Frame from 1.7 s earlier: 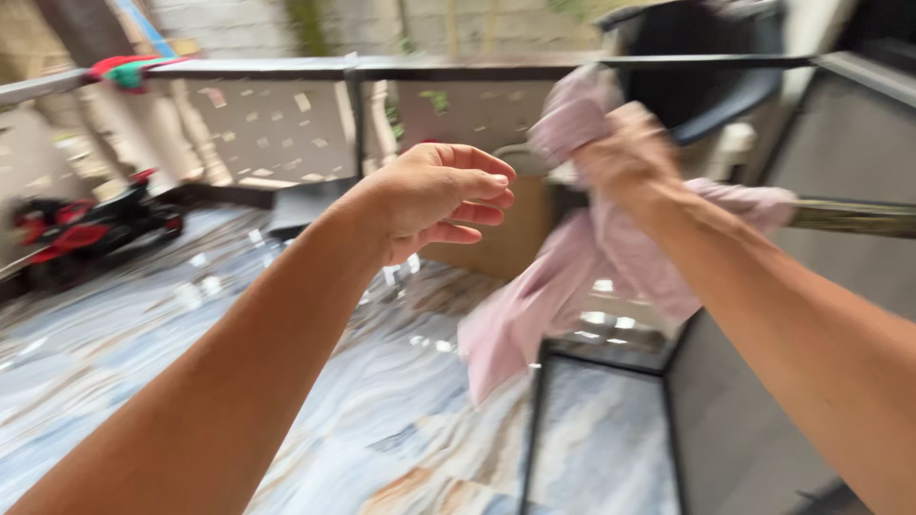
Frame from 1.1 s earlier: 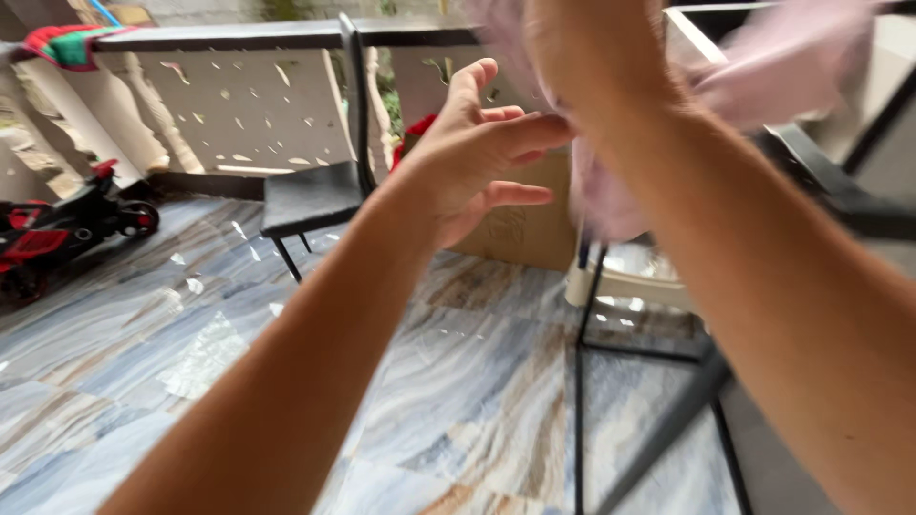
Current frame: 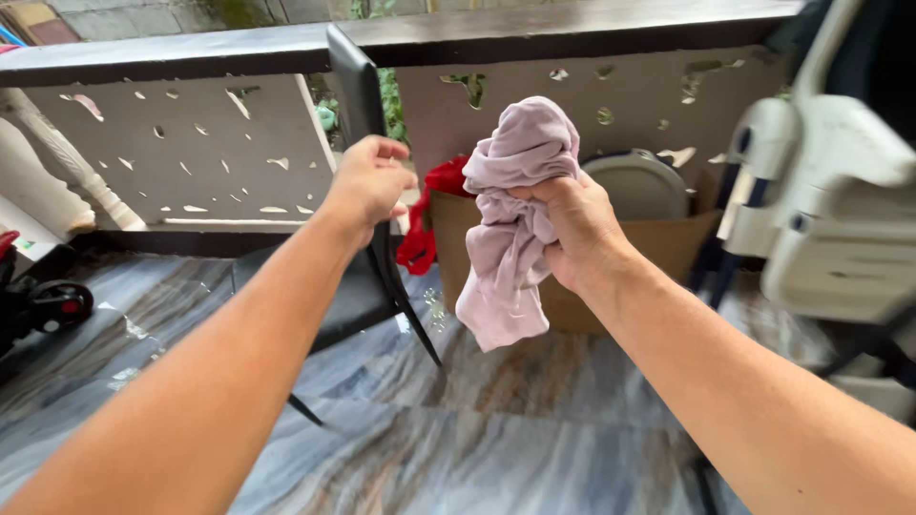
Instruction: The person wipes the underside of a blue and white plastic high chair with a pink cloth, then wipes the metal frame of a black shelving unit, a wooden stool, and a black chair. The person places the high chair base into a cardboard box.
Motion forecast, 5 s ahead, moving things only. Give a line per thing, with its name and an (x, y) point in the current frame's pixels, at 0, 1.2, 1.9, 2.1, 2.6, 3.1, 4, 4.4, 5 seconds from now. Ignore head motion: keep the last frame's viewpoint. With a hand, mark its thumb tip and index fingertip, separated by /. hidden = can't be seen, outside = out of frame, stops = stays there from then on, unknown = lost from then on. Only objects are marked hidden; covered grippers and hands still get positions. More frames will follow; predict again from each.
pink cloth: (512, 215) (425, 155) (562, 210) (665, 222) (911, 235) outside hidden hidden hidden
black padded chair: (358, 265) (398, 234) (505, 283) (557, 298) (689, 283) (746, 262) hidden hidden hidden
left hand: (412, 181)/(405, 157) (419, 161)/(413, 120) (562, 226)/(575, 167) (655, 225)/(666, 166) (850, 231)/(836, 166) outside/(915, 128) unknown
right hand: (513, 183)/(513, 164) (401, 169)/(420, 144) (534, 212)/(567, 201) (626, 222)/(673, 202) (853, 231)/outside outside unknown

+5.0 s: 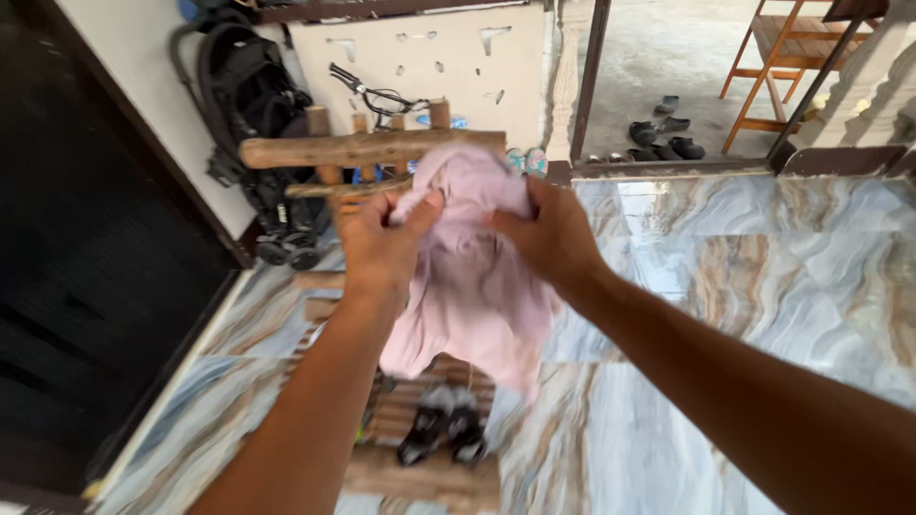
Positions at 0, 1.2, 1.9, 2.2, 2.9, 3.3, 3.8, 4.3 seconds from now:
pink cloth: (465, 265) (283, 220) (331, 221) (338, 228) (394, 200) (435, 190) (511, 186) (576, 209)
bamboo chair: (401, 386) (401, 386) (391, 371) (373, 385) (390, 355) (399, 337) (446, 318) (496, 322)
left hand: (434, 199)/(421, 210) (241, 192)/(210, 197) (392, 205)/(361, 255) (402, 207)/(383, 245) (449, 210)/(436, 227) (484, 214)/(470, 231) (529, 226)/(487, 239) (568, 253)/(521, 230)
right hand: (492, 217)/(502, 208) (358, 147)/(347, 144) (360, 198)/(343, 202) (359, 185)/(347, 198) (432, 172)/(429, 176) (477, 171)/(474, 173) (564, 186)/(559, 184) (641, 232)/(647, 220)

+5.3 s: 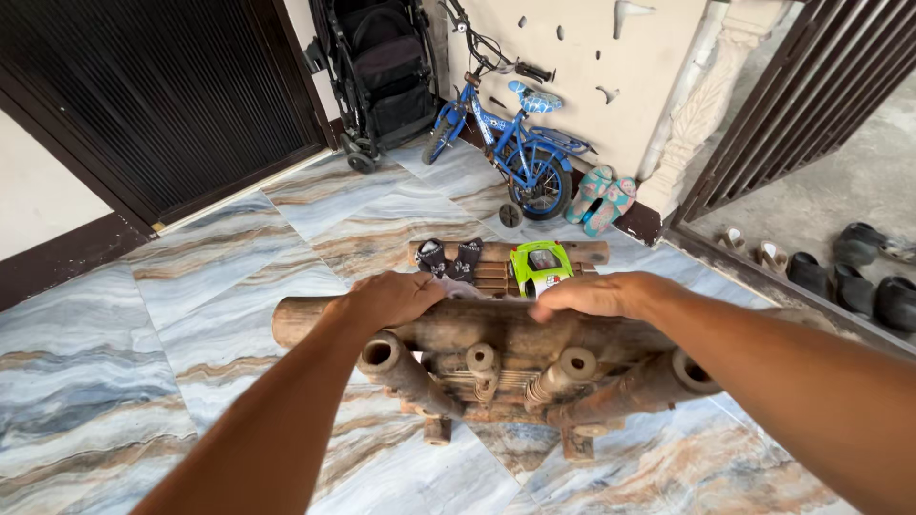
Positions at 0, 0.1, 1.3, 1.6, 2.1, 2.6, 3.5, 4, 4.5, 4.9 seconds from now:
pink cloth: (461, 289) (452, 288) (400, 279) (395, 281) (379, 285) (381, 280) (359, 368) (329, 443) outside outside
bamboo chair: (501, 351) (498, 358) (484, 362) (496, 362) (481, 367) (479, 380) (477, 500) outside outside outside
left hand: (441, 288)/(429, 284) (449, 288)/(434, 280) (412, 329)/(387, 300) (412, 332)/(376, 299) (362, 354)/(352, 322) (350, 334)/(359, 324) (313, 447)/(334, 429) outside/(292, 511) outside outside
right hand: (536, 316)/(538, 315) (531, 337)/(552, 294) (577, 336)/(589, 290) (623, 345)/(640, 318) (661, 355)/(637, 335) (653, 367)/(653, 351) outside outside outside outside

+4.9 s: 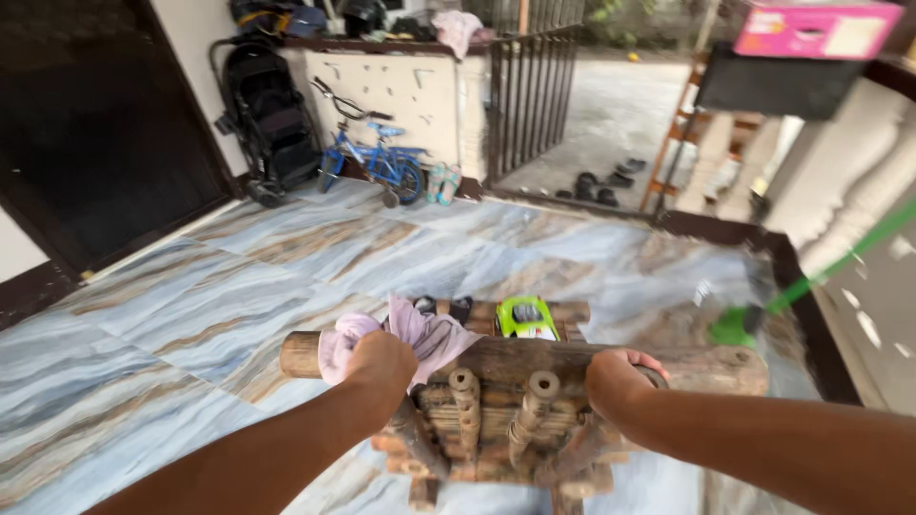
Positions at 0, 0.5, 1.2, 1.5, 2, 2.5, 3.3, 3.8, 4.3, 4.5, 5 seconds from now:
pink cloth: (405, 333) (356, 448) outside outside hidden hidden hidden hidden hidden hidden hidden
bamboo chair: (498, 401) outside outside hidden hidden hidden hidden hidden hidden hidden hidden
left hand: (373, 389)/(385, 382) outside outside outside unknown
right hand: (655, 430)/(645, 410) outside outside unknown

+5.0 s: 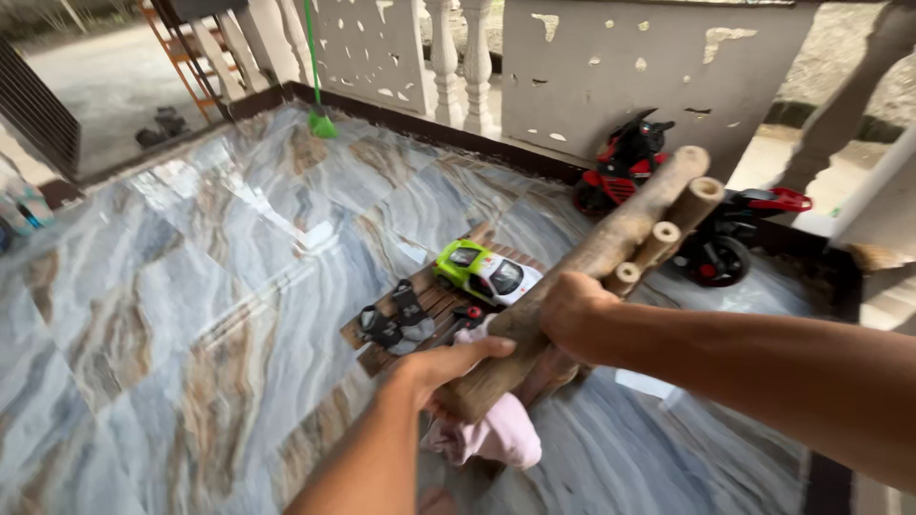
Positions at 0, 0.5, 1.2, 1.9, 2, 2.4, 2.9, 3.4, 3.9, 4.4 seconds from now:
pink cloth: (487, 426) outside outside outside outside outside outside outside outside outside
bamboo chair: (508, 329) (501, 400) (496, 393) outside outside outside outside outside outside outside
left hand: (508, 348)/(489, 380) (499, 443)/(476, 455) (493, 442)/(490, 450) outside outside outside outside outside outside unknown
right hand: (600, 345)/(587, 333) (614, 442)/(589, 418) (561, 453)/(574, 434) outside outside outside outside outside outside unknown

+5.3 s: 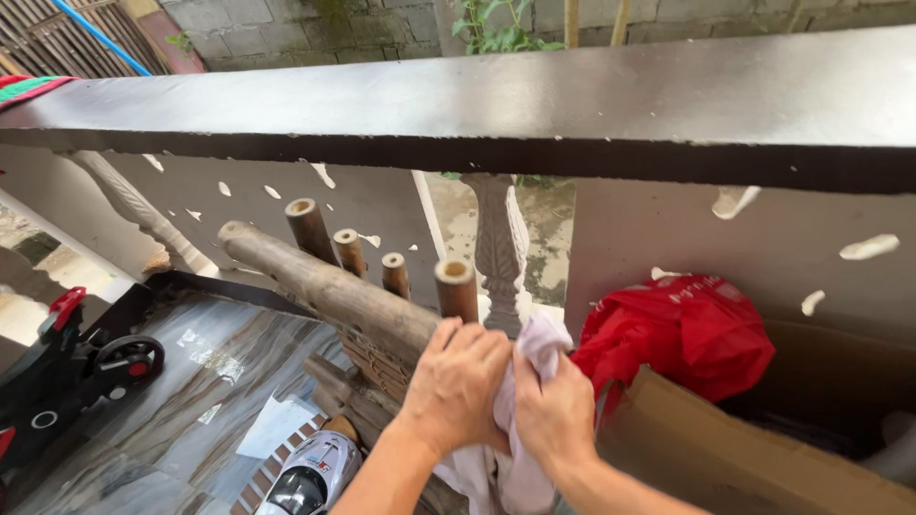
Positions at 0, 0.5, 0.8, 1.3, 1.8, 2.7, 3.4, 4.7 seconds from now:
pink cloth: (515, 415) (539, 336) (540, 331) (532, 341) (546, 315) (480, 342) (244, 291) (268, 250)
bamboo chair: (372, 393) (376, 361) (387, 351) (389, 353) (400, 337) (420, 358) (420, 358) (403, 404)
left hand: (508, 445)/(510, 356) (532, 345)/(524, 274) (533, 336)/(533, 268) (523, 325)/(532, 271) (535, 306)/(542, 253) (349, 295)/(349, 262) (242, 257)/(260, 228) (244, 182)/(265, 174)
right hand: (523, 353)/(526, 360) (541, 262)/(546, 283) (547, 254)/(556, 265) (554, 268)/(572, 285) (564, 251)/(573, 260) (507, 282)/(525, 292) (247, 262)/(251, 258) (233, 225)/(271, 212)

